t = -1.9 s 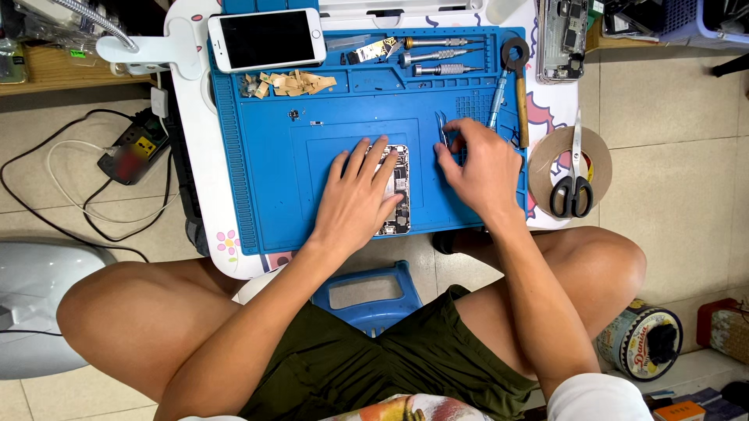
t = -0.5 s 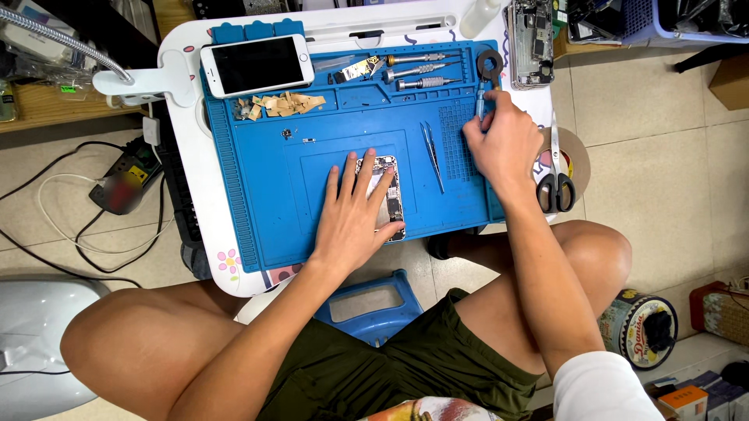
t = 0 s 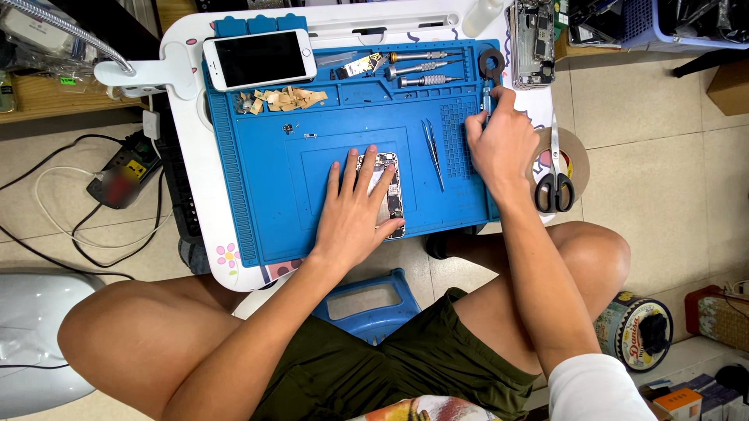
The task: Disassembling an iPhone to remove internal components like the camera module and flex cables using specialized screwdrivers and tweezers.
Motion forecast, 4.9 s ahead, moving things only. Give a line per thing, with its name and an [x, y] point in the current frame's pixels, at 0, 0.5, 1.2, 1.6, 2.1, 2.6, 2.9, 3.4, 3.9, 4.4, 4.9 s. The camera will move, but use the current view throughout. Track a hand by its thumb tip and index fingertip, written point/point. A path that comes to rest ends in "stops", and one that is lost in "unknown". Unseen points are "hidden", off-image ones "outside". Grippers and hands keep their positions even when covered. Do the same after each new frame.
blue-handled precision screwdriver: [487, 103] [489, 100] [482, 127] [433, 151] [424, 142] [414, 146] [411, 144] [410, 145] [408, 155] [399, 146] [397, 144]
right hand: [486, 115]/[498, 97] [490, 102]/[498, 99] [476, 125]/[477, 118] [424, 148]/[419, 145] [415, 146]/[430, 124] [409, 149]/[420, 124] [408, 147]/[419, 121] [406, 147]/[419, 120] [403, 153]/[418, 149] [395, 135]/[410, 140] [402, 146]/[395, 137]

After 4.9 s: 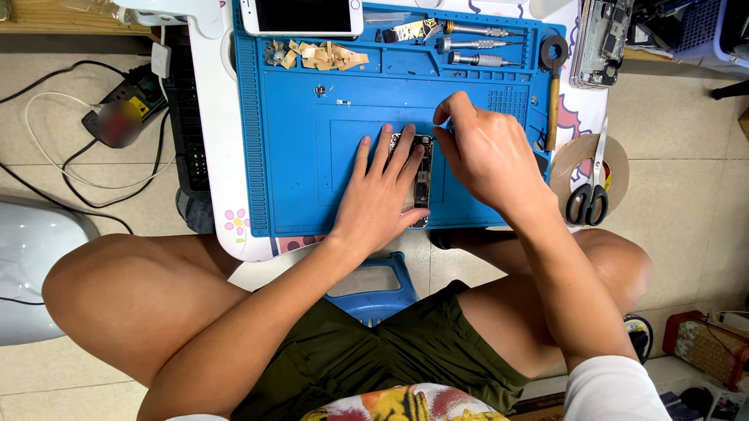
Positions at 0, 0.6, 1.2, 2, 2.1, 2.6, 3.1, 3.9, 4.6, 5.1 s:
right hand: [448, 130]/[442, 119] [450, 136]/[452, 120] [456, 130]/[461, 118] [446, 146]/[453, 126] [455, 133]/[459, 124] stops

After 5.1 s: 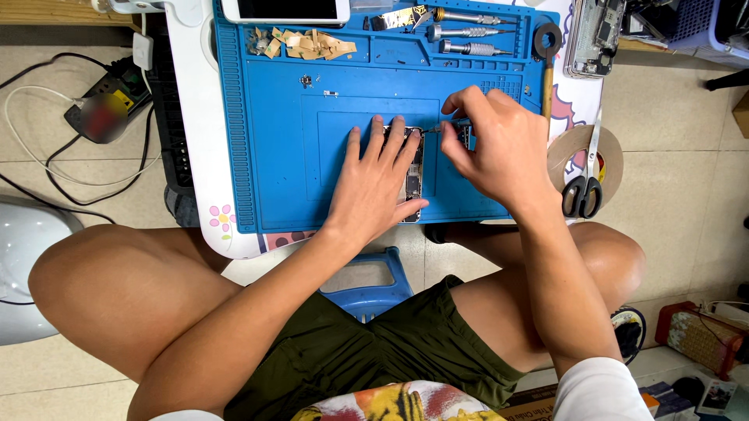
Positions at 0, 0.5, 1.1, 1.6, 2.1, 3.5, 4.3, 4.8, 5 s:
blue-handled precision screwdriver: [449, 125] [446, 130] [447, 126] [453, 119] [466, 103] [485, 100] stops
left hand: [426, 205]/[415, 135] [426, 206]/[416, 135] [426, 207]/[416, 136] [426, 206]/[417, 135] [429, 202]/[417, 135] [460, 147]/[440, 95] stops
right hand: [446, 120]/[452, 111] [436, 131]/[444, 122] [443, 138]/[443, 121] [453, 116]/[459, 112] [472, 93]/[465, 95] [490, 96]/[488, 96] stops

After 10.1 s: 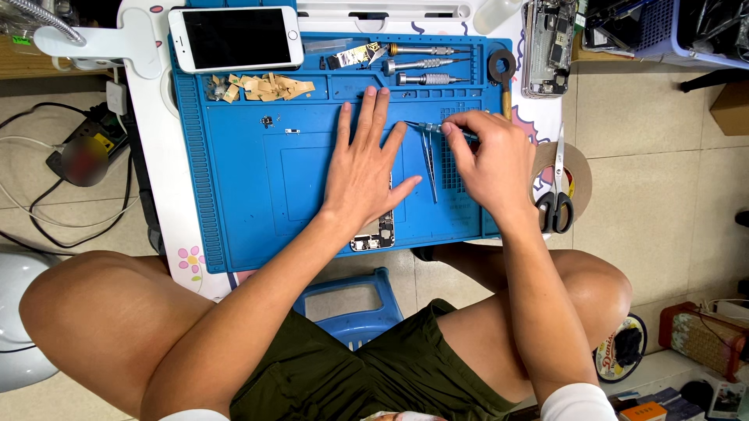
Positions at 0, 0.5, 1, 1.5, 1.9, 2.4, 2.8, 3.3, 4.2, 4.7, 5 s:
blue-handled precision screwdriver: [440, 129] [452, 124] [464, 136] [414, 147] [408, 146] [408, 148] [409, 147] [401, 148] [380, 155] stops
left hand: [424, 180]/[403, 126] [421, 182]/[401, 131] [383, 209]/[371, 179] [391, 224]/[385, 183] stops
right hand: [448, 119]/[446, 124] [460, 114]/[455, 117] [441, 137]/[446, 128] [403, 150]/[400, 146] [397, 151]/[394, 146] [394, 151]/[393, 144] [396, 152]/[395, 145] [389, 153]/[395, 137] [381, 158]/[371, 146] [378, 155]/[383, 135] [376, 161]/[375, 141]

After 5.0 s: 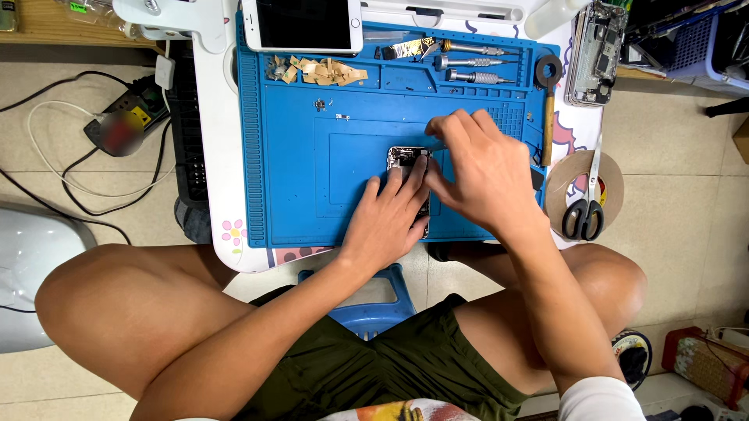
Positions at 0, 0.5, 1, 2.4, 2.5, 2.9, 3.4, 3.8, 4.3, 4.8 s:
blue-handled precision screwdriver: [439, 146] [444, 145] [443, 146] [479, 112] [480, 112] [481, 113] [482, 113] [517, 102] [526, 104] [480, 139]
left hand: [430, 217]/[427, 177] [428, 216]/[428, 176] [429, 217]/[429, 175] [439, 191]/[435, 162] [441, 175]/[432, 148] [442, 143]/[435, 110] [443, 143]/[435, 114] [444, 141]/[436, 111] [444, 145]/[436, 113] [420, 214]/[417, 187]
right hand: [430, 153]/[433, 133] [441, 143]/[440, 133] [432, 151]/[439, 135] [483, 103]/[484, 104] [481, 105]/[484, 105] [484, 106]/[485, 111] [487, 101]/[488, 110] [517, 95]/[515, 102] [507, 96]/[523, 99] [466, 142]/[464, 137]

